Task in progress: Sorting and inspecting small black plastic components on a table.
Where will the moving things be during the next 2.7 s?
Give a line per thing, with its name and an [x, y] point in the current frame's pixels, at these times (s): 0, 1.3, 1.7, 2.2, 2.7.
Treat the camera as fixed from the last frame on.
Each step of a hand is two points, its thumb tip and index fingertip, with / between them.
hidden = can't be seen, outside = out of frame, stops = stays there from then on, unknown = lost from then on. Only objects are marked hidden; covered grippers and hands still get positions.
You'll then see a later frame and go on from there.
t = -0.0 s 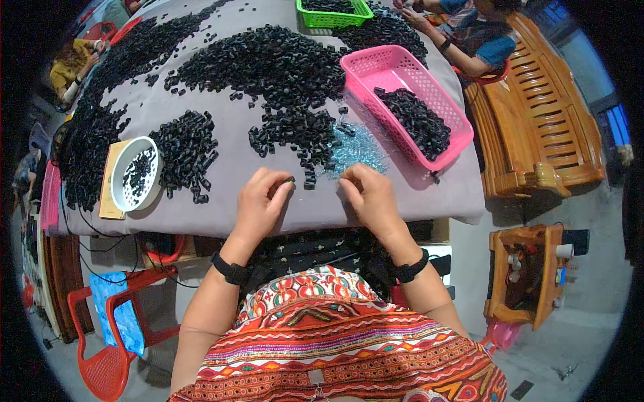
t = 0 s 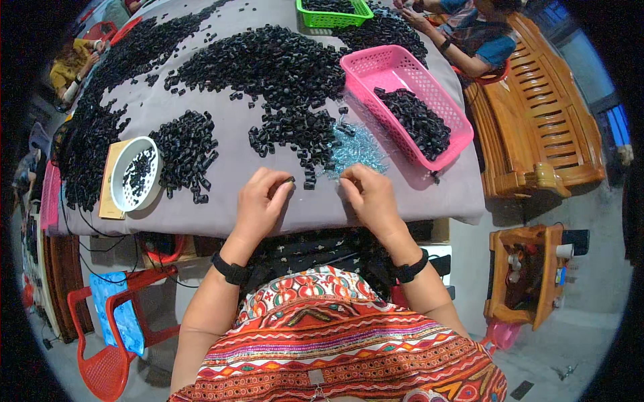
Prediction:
small black plastic component: [291, 180] [295, 185] [302, 196] [300, 193] [290, 189]
left hand: [288, 184]/[287, 179] [289, 190]/[293, 184] [300, 201]/[304, 193] [299, 200]/[304, 190] [291, 193]/[295, 187]
right hand: [344, 183]/[348, 178] [318, 195]/[321, 191] [312, 193]/[311, 191] stops

